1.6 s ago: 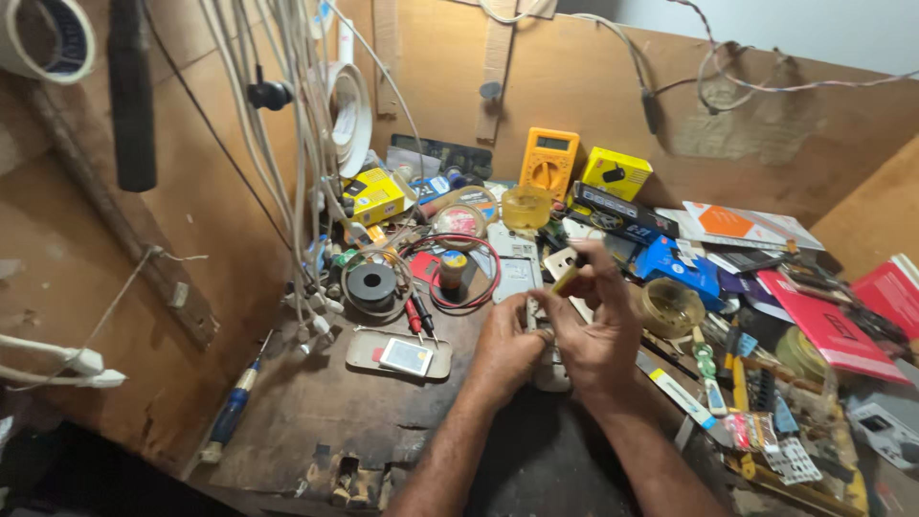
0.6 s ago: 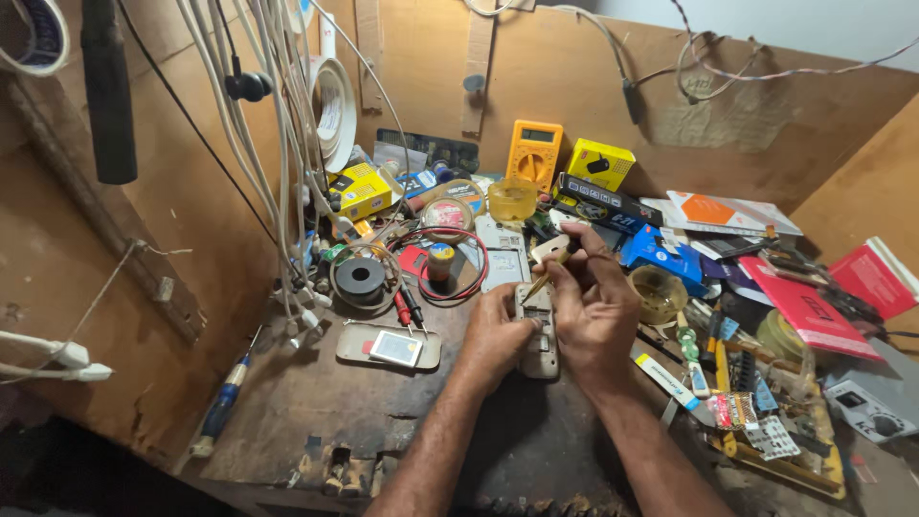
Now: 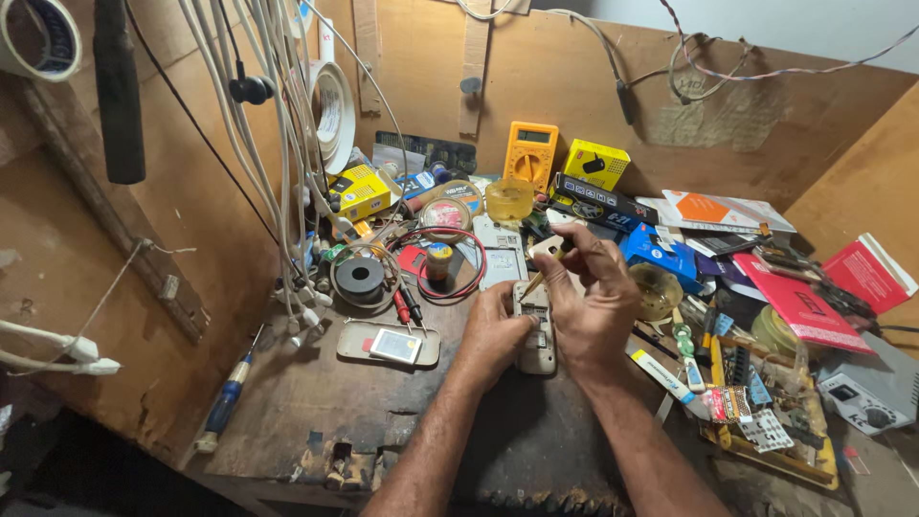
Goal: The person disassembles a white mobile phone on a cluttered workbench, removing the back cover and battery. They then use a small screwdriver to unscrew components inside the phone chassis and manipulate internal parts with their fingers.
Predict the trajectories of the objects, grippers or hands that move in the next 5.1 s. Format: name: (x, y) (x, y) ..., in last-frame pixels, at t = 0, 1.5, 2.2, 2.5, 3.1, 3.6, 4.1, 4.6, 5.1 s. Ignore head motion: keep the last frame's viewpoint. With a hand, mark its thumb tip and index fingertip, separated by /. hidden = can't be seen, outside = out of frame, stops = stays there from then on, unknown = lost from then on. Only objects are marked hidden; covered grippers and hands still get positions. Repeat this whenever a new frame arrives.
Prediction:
white mobile phone body: (534, 329) (515, 308) (554, 310) (559, 313) (508, 323) stops
small yellow-green screwdriver: (544, 273) (634, 316) (629, 320) (630, 320) (626, 312) (602, 289) (575, 298) stops
left hand: (533, 321)/(539, 290) (520, 304)/(518, 277) (557, 306)/(539, 311) (563, 312)/(548, 316) (512, 287)/(521, 309) (502, 281)/(529, 294) stops
right hand: (534, 260)/(557, 220) (642, 312)/(677, 277) (639, 312)/(669, 281) (637, 315)/(667, 282) (637, 308)/(667, 274) (590, 289)/(585, 276) (557, 293)/(548, 295) stops

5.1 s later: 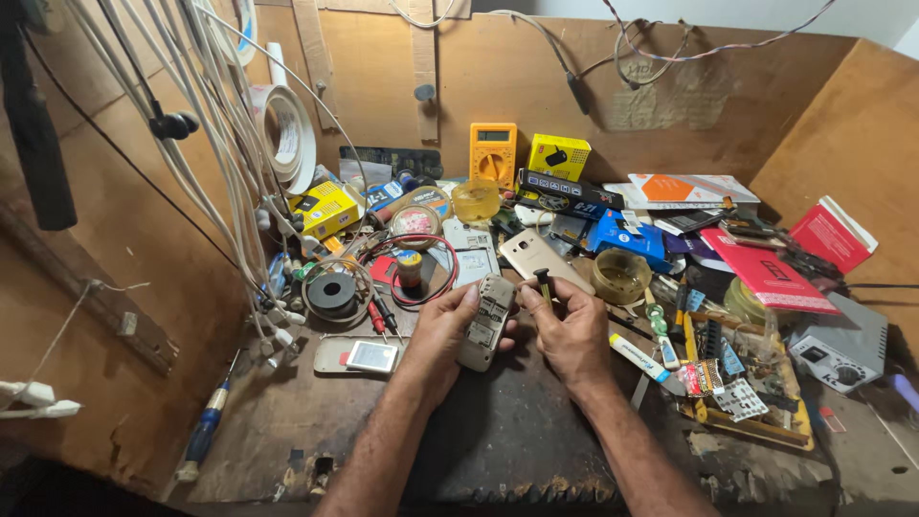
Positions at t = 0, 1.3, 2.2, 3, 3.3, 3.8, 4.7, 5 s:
white mobile phone body: (487, 323) (515, 305) (481, 318) (483, 339) (485, 339) (485, 337) (490, 322) (494, 328)
small yellow-green screwdriver: (546, 293) (559, 295) (574, 298) (549, 272) (546, 273) (546, 272) (527, 254) (540, 252)
left hand: (475, 286)/(502, 287) (511, 299)/(513, 287) (482, 293)/(489, 270) (490, 312)/(493, 292) (491, 311)/(493, 291) (492, 310)/(494, 289) (493, 297)/(493, 281) (499, 298)/(499, 280)
right hand: (524, 291)/(520, 291) (530, 293)/(532, 305) (564, 285)/(555, 284) (542, 269)/(582, 230) (540, 271)/(577, 232) (537, 267)/(573, 230) (519, 243)/(549, 204) (529, 251)/(564, 206)

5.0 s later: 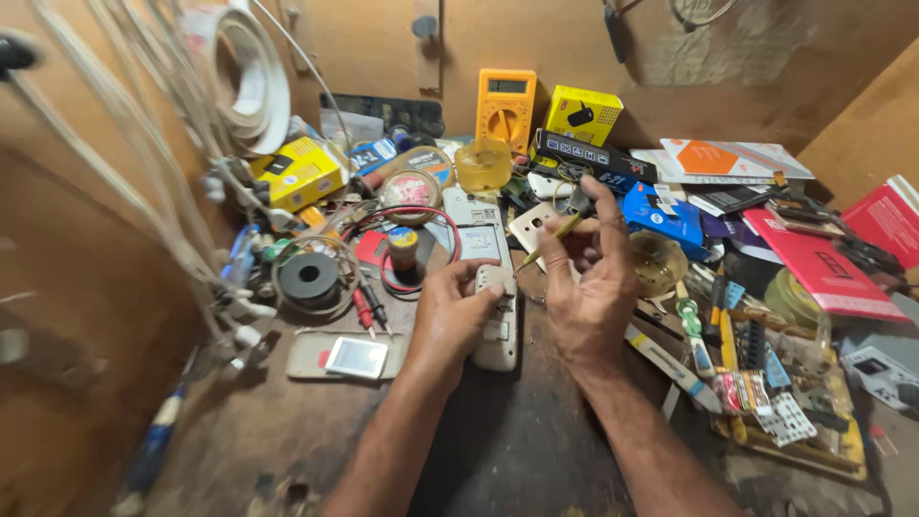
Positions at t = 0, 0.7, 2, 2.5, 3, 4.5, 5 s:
white mobile phone body: (495, 319) (505, 321) hidden (504, 274) (487, 292) (485, 263) (496, 280)
small yellow-green screwdriver: (553, 238) (562, 237) (589, 275) (586, 269) (563, 265) (565, 265) (573, 260)
left hand: (502, 286)/(502, 265) (512, 283)/(507, 268) (513, 291)/(525, 281) (506, 278)/(515, 244) (501, 267)/(501, 238) (501, 256)/(486, 234) (499, 265)/(487, 234)
right hand: (540, 237)/(584, 185) (562, 223)/(602, 169) (595, 265)/(632, 219) (592, 260)/(630, 216) (539, 261)/(534, 261) (546, 265)/(550, 275) (579, 267)/(585, 244)

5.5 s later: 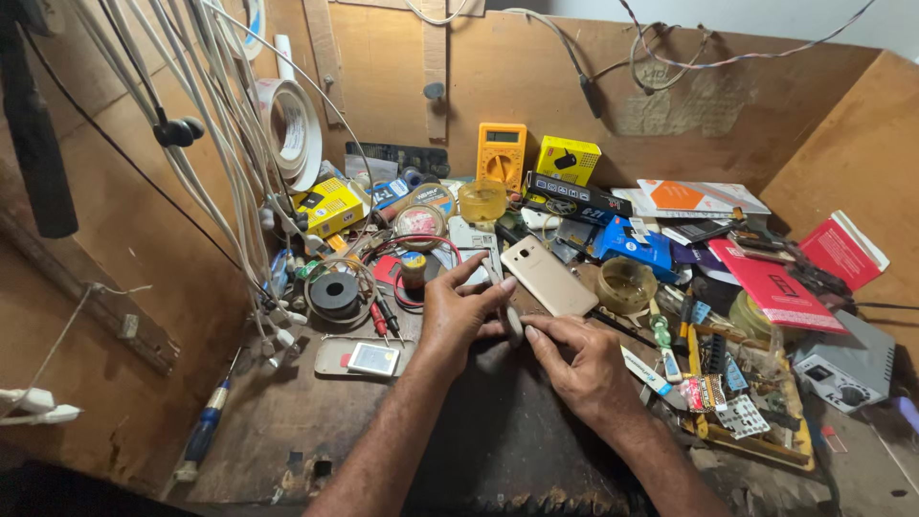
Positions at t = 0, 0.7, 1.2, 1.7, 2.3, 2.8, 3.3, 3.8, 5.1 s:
white mobile phone body: (504, 303) (507, 294) (505, 294) (505, 296) (507, 301) (505, 301) (494, 293) (487, 288) (483, 282)
left hand: (512, 284)/(487, 254) (520, 278)/(493, 240) (514, 276)/(493, 242) (502, 266)/(492, 244) (495, 266)/(487, 249) (491, 265)/(486, 248) (481, 265)/(486, 262) (490, 271)/(469, 259) (482, 269)/(468, 260)
right hand: (533, 336)/(527, 322) (529, 327)/(525, 311) (525, 324)/(522, 303) (518, 308)/(516, 299) (510, 286)/(519, 295) (527, 314)/(522, 304) (589, 312)/(588, 302) (630, 324)/(648, 320) (523, 324)/(563, 299)

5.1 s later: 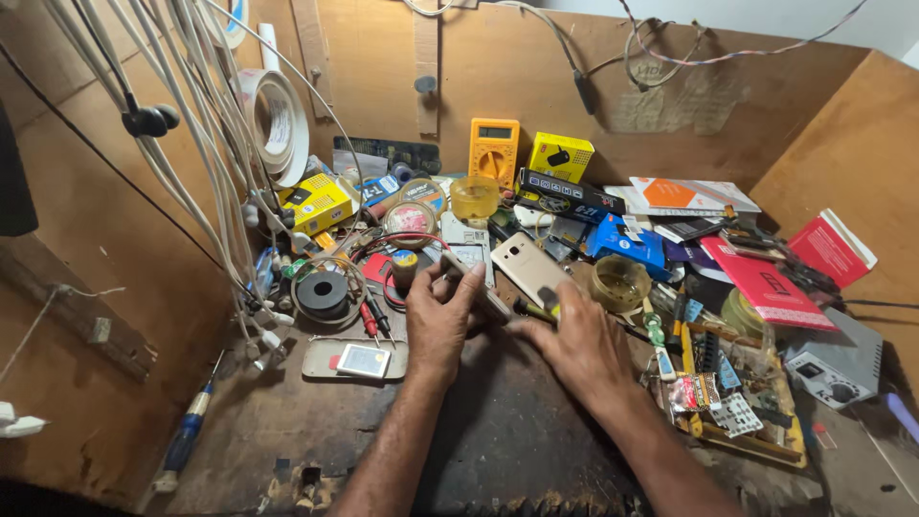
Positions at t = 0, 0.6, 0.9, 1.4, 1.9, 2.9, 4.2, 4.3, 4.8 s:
flat metal pry tool: (551, 302) (538, 315) (539, 327) (542, 330) (542, 329) (526, 307) stops
left hand: (475, 270)/(460, 261) (490, 272)/(455, 249) (488, 272)/(459, 247) (492, 272)/(466, 248) (492, 271)/(466, 248) (501, 264)/(475, 235) (503, 279)/(474, 228) (509, 290)/(472, 229) (504, 286)/(460, 225)
right hand: (516, 328)/(556, 302) (527, 317)/(530, 301) (521, 322)/(523, 305) (524, 321)/(528, 303) (523, 323)/(526, 304) (518, 308)/(522, 299) (520, 304)/(518, 309) (520, 303)/(518, 308) (523, 303)/(530, 294)

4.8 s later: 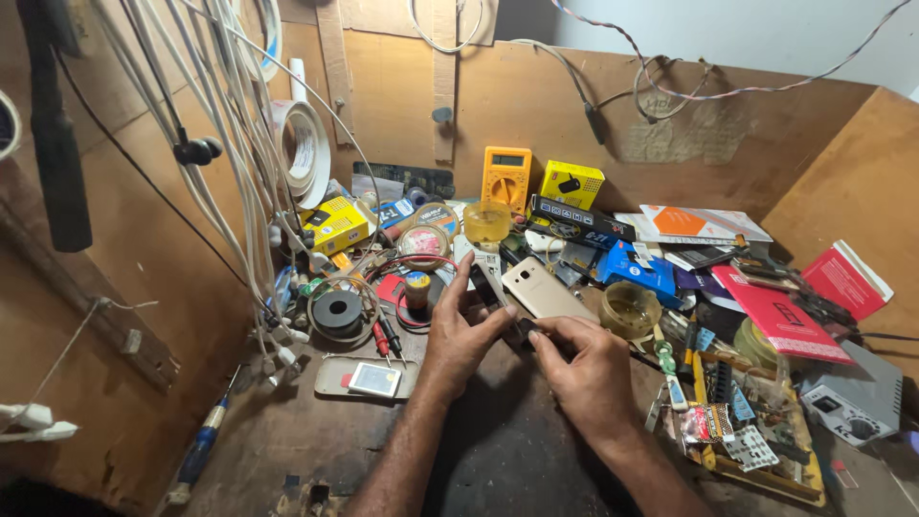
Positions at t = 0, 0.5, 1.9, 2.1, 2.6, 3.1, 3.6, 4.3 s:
left hand: (514, 312)/(472, 251) (520, 316)/(477, 251) (518, 324)/(477, 256) (514, 318)/(467, 257) (497, 303)/(455, 261) (501, 303)/(454, 262) stops
right hand: (532, 329)/(539, 320) (526, 310)/(531, 300) (521, 306)/(519, 306) (534, 311)/(534, 305) (530, 327)/(535, 316) stops

